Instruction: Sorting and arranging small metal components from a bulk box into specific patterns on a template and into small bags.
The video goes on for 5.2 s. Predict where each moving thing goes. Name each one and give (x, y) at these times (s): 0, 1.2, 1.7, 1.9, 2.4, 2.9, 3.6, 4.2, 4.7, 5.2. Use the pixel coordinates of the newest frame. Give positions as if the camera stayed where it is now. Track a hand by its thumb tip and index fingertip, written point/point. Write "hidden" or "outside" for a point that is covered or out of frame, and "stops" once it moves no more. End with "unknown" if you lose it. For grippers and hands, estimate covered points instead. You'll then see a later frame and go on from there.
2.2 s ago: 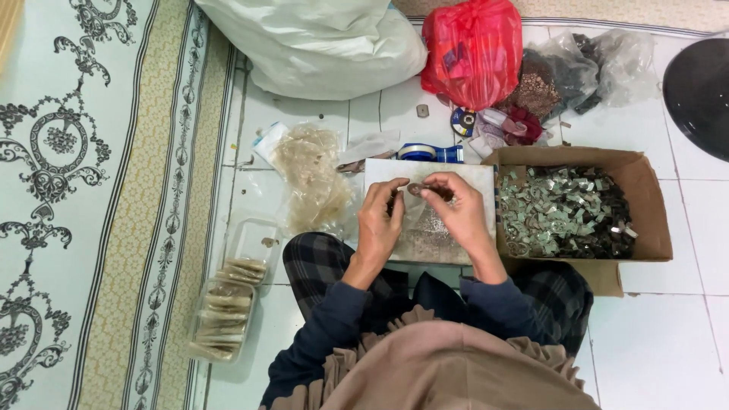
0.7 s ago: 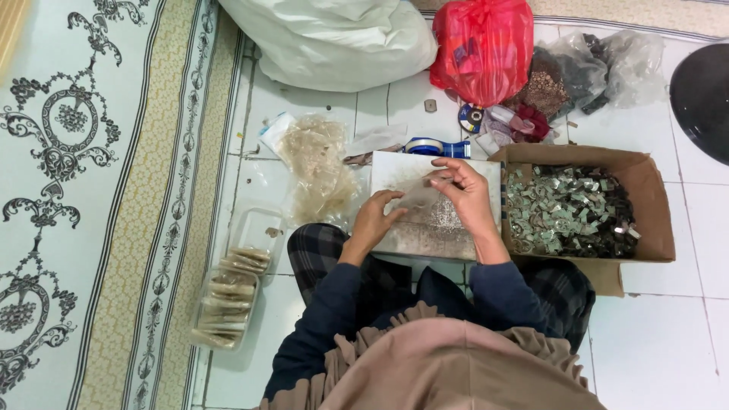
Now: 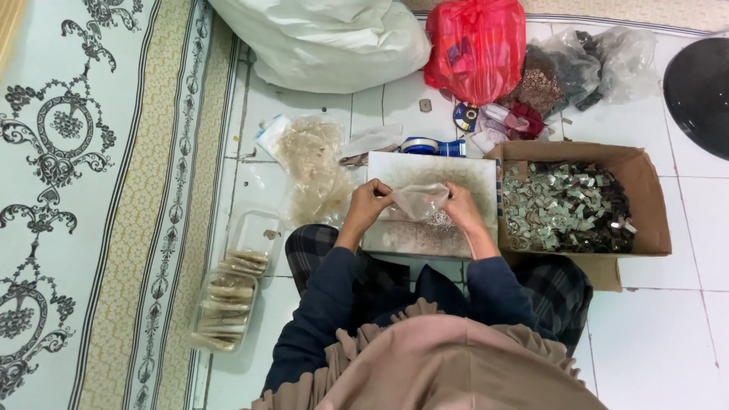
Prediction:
small clear plastic bag with metal rings: (417, 202) (406, 213) (408, 215) (408, 219) (407, 222) (406, 221) (408, 212) (407, 208) stops
left hand: (397, 198)/(390, 195) (393, 246)/(402, 240) (395, 249)/(406, 227) (391, 256)/(405, 219) (389, 254)/(407, 224) (387, 254)/(404, 210) (395, 236)/(397, 228) (383, 221)/(386, 210) (407, 236)/(392, 212) (393, 241)/(402, 210)
right hand: (425, 202)/(434, 198) (425, 253)/(414, 243) (423, 252)/(426, 249) (415, 262)/(419, 233) (424, 262)/(412, 232) (424, 245)/(405, 218) (425, 230)/(427, 233) (421, 215)/(419, 214) (416, 219)/(408, 205) (406, 229)/(416, 209)

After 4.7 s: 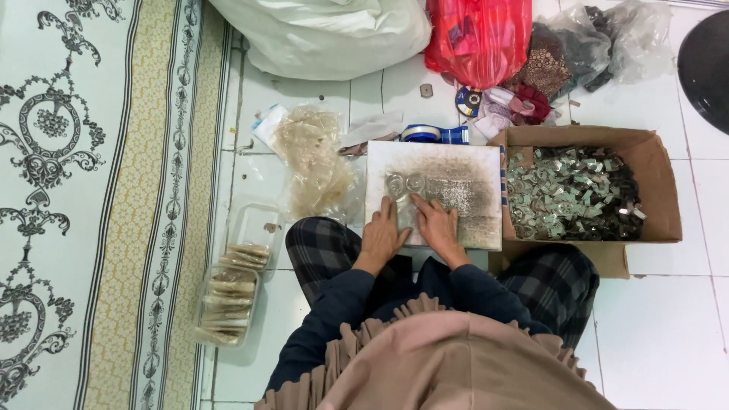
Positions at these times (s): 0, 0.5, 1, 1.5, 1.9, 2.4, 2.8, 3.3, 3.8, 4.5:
left hand: (408, 229)/(393, 204) (395, 234)/(403, 203) (396, 211)/(393, 208) (391, 197)/(384, 197) (397, 208)/(399, 205) (396, 215)/(397, 211) (392, 210)/(397, 207) (388, 207)/(389, 201) (395, 212)/(392, 205) (385, 201)/(383, 194)
right hand: (417, 211)/(409, 197) (408, 222)/(418, 200) (419, 217)/(419, 203) (414, 205)/(426, 206) (415, 206)/(412, 204) (413, 216)/(414, 206) (417, 210)/(417, 207) (417, 203)/(416, 200) (419, 208)/(420, 203) (416, 194)/(426, 197)

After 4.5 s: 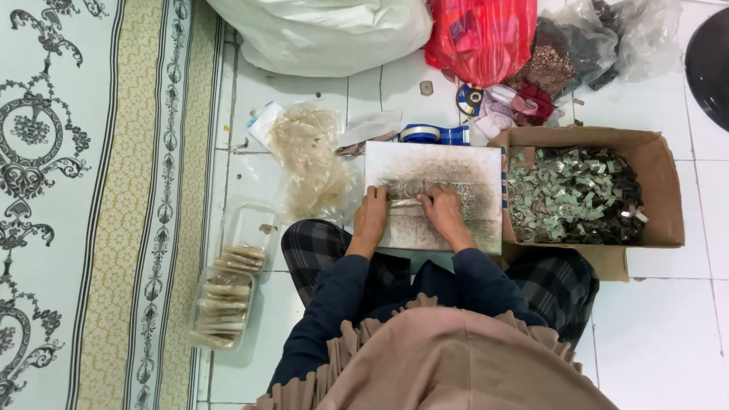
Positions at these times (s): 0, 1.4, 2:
left hand: (385, 203)/(383, 195) (405, 225)/(413, 203) (405, 225)/(413, 203)
right hand: (417, 196)/(427, 199) (466, 136)/(458, 134) (455, 135)/(458, 135)

